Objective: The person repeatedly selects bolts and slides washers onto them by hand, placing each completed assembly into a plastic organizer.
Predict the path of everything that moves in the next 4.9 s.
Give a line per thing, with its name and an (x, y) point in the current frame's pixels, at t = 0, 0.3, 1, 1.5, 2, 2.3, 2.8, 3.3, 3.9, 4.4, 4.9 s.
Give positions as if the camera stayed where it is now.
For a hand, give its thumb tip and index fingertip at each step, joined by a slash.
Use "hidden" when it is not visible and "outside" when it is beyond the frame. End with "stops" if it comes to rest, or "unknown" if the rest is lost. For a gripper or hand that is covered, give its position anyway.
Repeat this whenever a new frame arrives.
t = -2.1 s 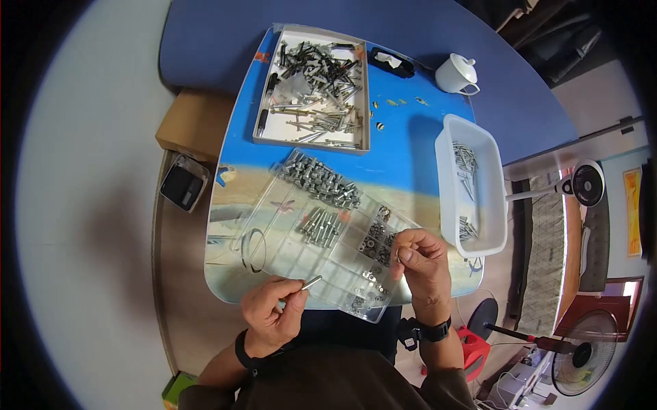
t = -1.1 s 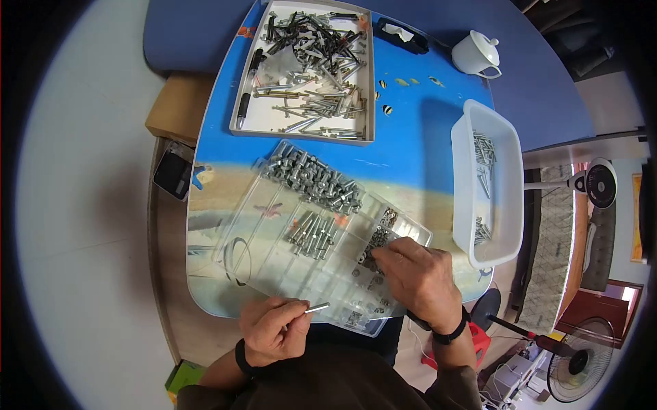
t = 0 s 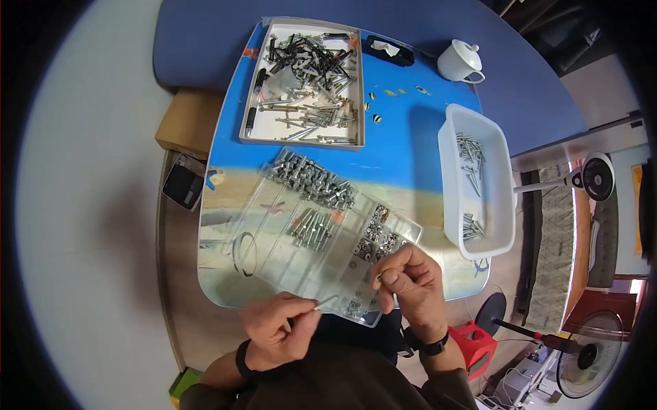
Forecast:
long silver bolt: (324, 302) (361, 330) (383, 332) (387, 329) (379, 333) (359, 324) (339, 321) (336, 319) (335, 315) (388, 333) (397, 354)
small metal washer: (380, 277) (380, 317) (395, 329) (378, 335) (358, 330) (345, 326) (329, 323) (324, 320) (323, 318) hidden hidden
small metal nut: hidden hidden hidden hidden hidden hidden hidden hidden hidden (407, 317) (408, 351)
left hand: (313, 308)/(309, 302) (345, 341)/(346, 337) (374, 340)/(370, 339) (373, 337)/(371, 338) (366, 334)/(365, 333) (349, 330)/(344, 325) (329, 327)/(326, 320) (324, 326)/(322, 319) (323, 322)/(322, 318) (375, 343)/(380, 337) (385, 362)/(386, 359)
right hand: (387, 272)/(387, 274) (390, 316)/(391, 318) (391, 333)/(390, 322) (383, 339)/(379, 328) (370, 348)/(363, 330) (391, 295)/(394, 275) (388, 270)/(391, 254) (388, 267)/(388, 253) (386, 273)/(385, 263) (417, 316)/(413, 314) (414, 351)/(414, 347)

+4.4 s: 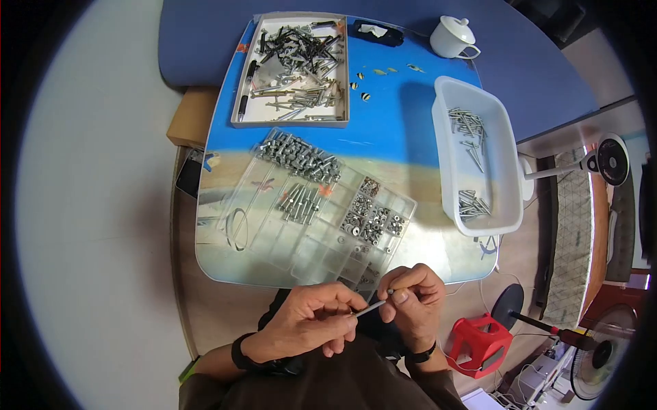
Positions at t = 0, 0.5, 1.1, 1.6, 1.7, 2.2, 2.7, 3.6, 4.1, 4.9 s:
long silver bolt: (369, 309) (381, 335) (385, 321) (380, 318) (377, 318) (375, 323) (377, 320) (377, 317) (375, 321) (373, 322)
small metal nut: (390, 292) (393, 332) (400, 317) (393, 313) hidden hidden hidden (388, 315) hidden hidden
left hand: (353, 319)/(361, 313) (365, 342)/(369, 340) (375, 329)/(373, 327) (365, 322)/(367, 322) (363, 321)/(365, 322) (365, 330)/(365, 324) (367, 320)/(361, 319) (370, 320)/(362, 318) (367, 324)/(363, 323) (364, 326)/(366, 326)
right hand: (400, 292)/(397, 290) (400, 333)/(400, 329) (404, 320)/(405, 315) (396, 312)/(393, 306) (392, 314)/(391, 308) (377, 325)/(383, 315) (379, 324)/(388, 314) (381, 324)/(384, 313) (380, 329)/(386, 321) (382, 314)/(385, 326)

